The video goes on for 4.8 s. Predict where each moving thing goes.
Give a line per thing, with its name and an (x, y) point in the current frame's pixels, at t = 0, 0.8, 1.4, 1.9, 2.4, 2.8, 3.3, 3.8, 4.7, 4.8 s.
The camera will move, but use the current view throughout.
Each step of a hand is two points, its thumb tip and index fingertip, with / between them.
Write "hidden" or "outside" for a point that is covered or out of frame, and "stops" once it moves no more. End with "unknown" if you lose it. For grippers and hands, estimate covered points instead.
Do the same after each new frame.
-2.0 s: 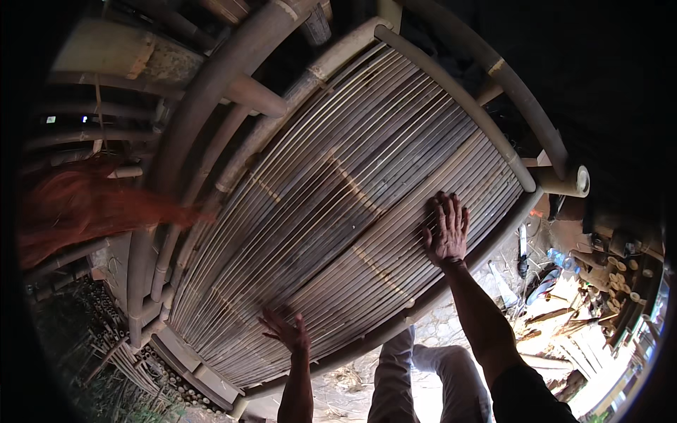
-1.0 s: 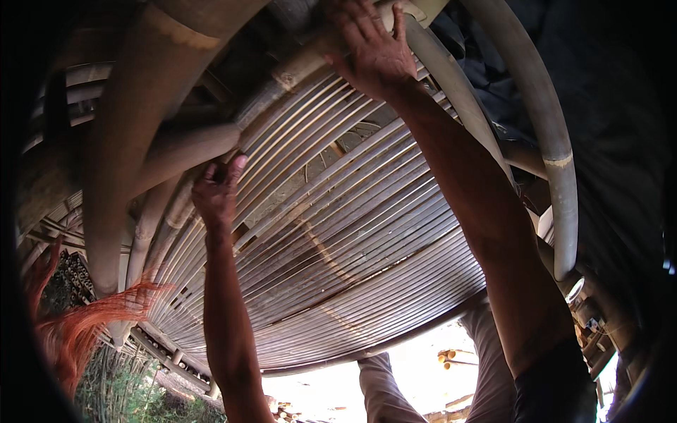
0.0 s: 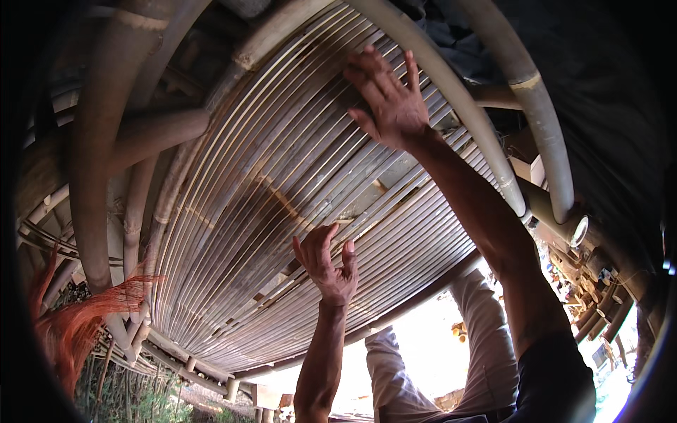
set of thin bamboo slats: (296, 211) (290, 219) (294, 214) (292, 214) (297, 214) (239, 230) stops
left hand: (349, 239)/(334, 224) (376, 279)/(367, 267) (397, 277)/(382, 279) (412, 308)/(396, 285) (408, 302)/(391, 290) (364, 337)/(361, 329) (326, 351)/(320, 340) unknown
right hand: (348, 113)/(345, 73) (403, 202)/(405, 164) (429, 218)/(442, 183) (441, 248)/(455, 220) (423, 234)/(444, 194) (450, 262)/(471, 241) (472, 317)/(474, 316) (474, 335)/(471, 336) (455, 265)/(451, 261) (441, 253)/(443, 247)

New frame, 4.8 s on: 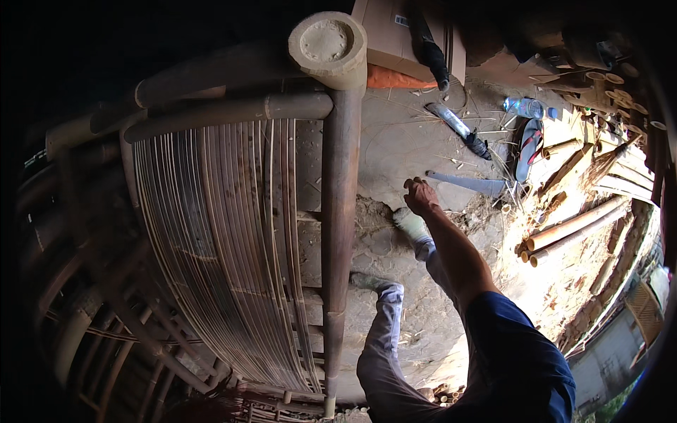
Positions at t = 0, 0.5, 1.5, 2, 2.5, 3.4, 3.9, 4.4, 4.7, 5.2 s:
single thin string: hidden hidden hidden hidden hidden (481, 358) (437, 370) (402, 376) outside hidden
right hand: (405, 194)/(406, 185) (378, 192)/(378, 195) unknown

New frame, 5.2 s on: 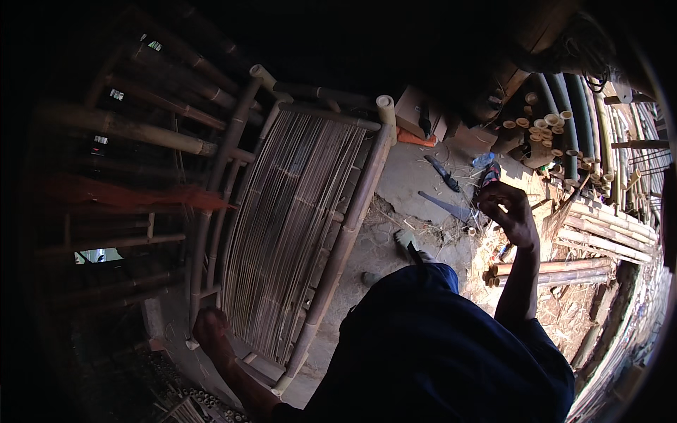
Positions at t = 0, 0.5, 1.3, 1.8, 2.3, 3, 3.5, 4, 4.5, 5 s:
single thin string: (478, 201) (390, 242) (316, 258) (317, 249) (327, 232) (302, 210) (320, 200) (338, 194) (323, 196) (319, 200)
left hand: (208, 314)/(216, 319) (263, 295)/(272, 307) (325, 264)/(333, 260) (314, 251)/(315, 247) (319, 235)/(325, 227) (292, 217)/(296, 209) (310, 207)/(312, 201) (328, 192)/(330, 188) (310, 189)/(312, 184) (311, 194)/(315, 189)
right hand: (482, 207)/(479, 199) (391, 238)/(394, 249) (316, 266)/(315, 258) (325, 254)/(321, 250) (335, 233)/(331, 227) (366, 233)/(365, 231) (374, 221)/(374, 211) (344, 206)/(346, 201) (329, 208)/(330, 205) (323, 209)/(324, 206)

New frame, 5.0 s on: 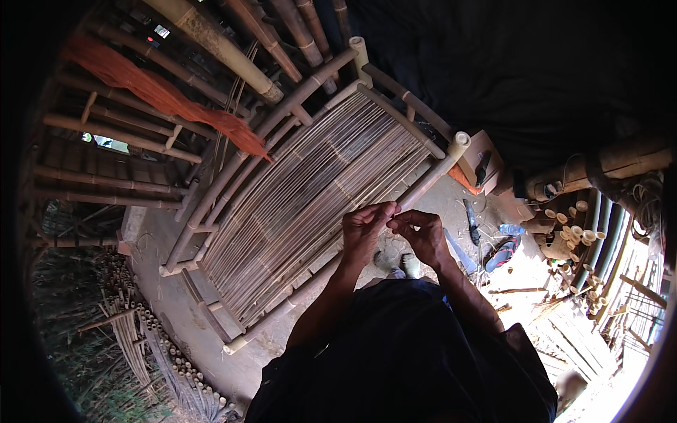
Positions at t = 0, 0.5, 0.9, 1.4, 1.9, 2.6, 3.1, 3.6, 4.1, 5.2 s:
single thin string: (392, 216) (381, 219) (376, 217) (376, 219) (376, 218) (390, 199) (418, 186) (408, 194) (410, 200) (408, 194)
left hand: (390, 208)/(394, 204) (378, 207)/(381, 204) (368, 203)/(373, 200) (369, 208)/(374, 205) (370, 207)/(374, 204) (380, 185)/(383, 184) (405, 185)/(407, 190) (405, 197)/(401, 195) (408, 200)/(407, 203) (403, 194)/(401, 201)
right hand: (392, 226)/(392, 222) (388, 229)/(383, 225) (381, 228)/(378, 226) (379, 229)/(377, 227) (381, 228)/(376, 227) (396, 207)/(392, 209) (430, 183)/(429, 181) (412, 189)/(416, 190) (406, 192)/(409, 197) (419, 192)/(419, 190)

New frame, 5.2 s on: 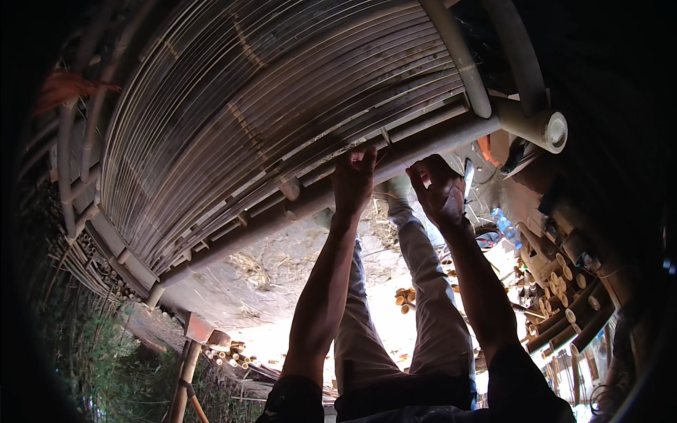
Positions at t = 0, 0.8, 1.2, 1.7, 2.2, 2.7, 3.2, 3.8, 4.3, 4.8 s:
single thin string: (386, 161) (385, 160) (388, 160) (396, 166) (394, 165) (397, 163) (394, 166) (429, 158) (401, 170) (421, 166)
left hand: (376, 153)/(367, 158) (387, 160)/(387, 158) (391, 162)/(391, 160) (398, 167)/(403, 162) (395, 159)/(394, 158) (394, 164)/(398, 156) (391, 167)/(392, 162) (400, 180)/(396, 143) (402, 181)/(396, 143) (400, 181)/(389, 140)
right hand: (411, 172)/(413, 168) (391, 165)/(390, 142) (396, 165)/(392, 153) (402, 167)/(402, 159) (401, 163)/(397, 146) (399, 167)/(399, 156) (405, 164)/(405, 157) (472, 162)/(450, 174) (421, 191)/(419, 190) (424, 196)/(424, 193)

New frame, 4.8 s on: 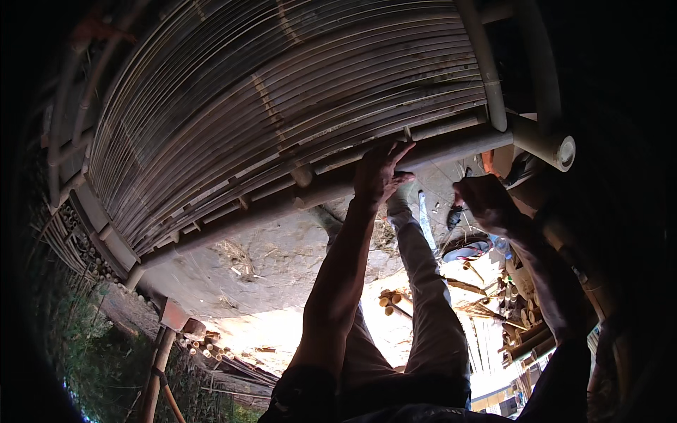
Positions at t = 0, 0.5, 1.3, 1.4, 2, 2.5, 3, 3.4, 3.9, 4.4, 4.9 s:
left hand: (413, 182)/(409, 141) (414, 183)/(413, 141) (173, 42)/(129, 48) unknown
right hand: (442, 199)/(441, 196) (447, 209)/(444, 199) (523, 294)/(529, 290) (512, 300)/(519, 294) (419, 307)/(431, 298) unknown

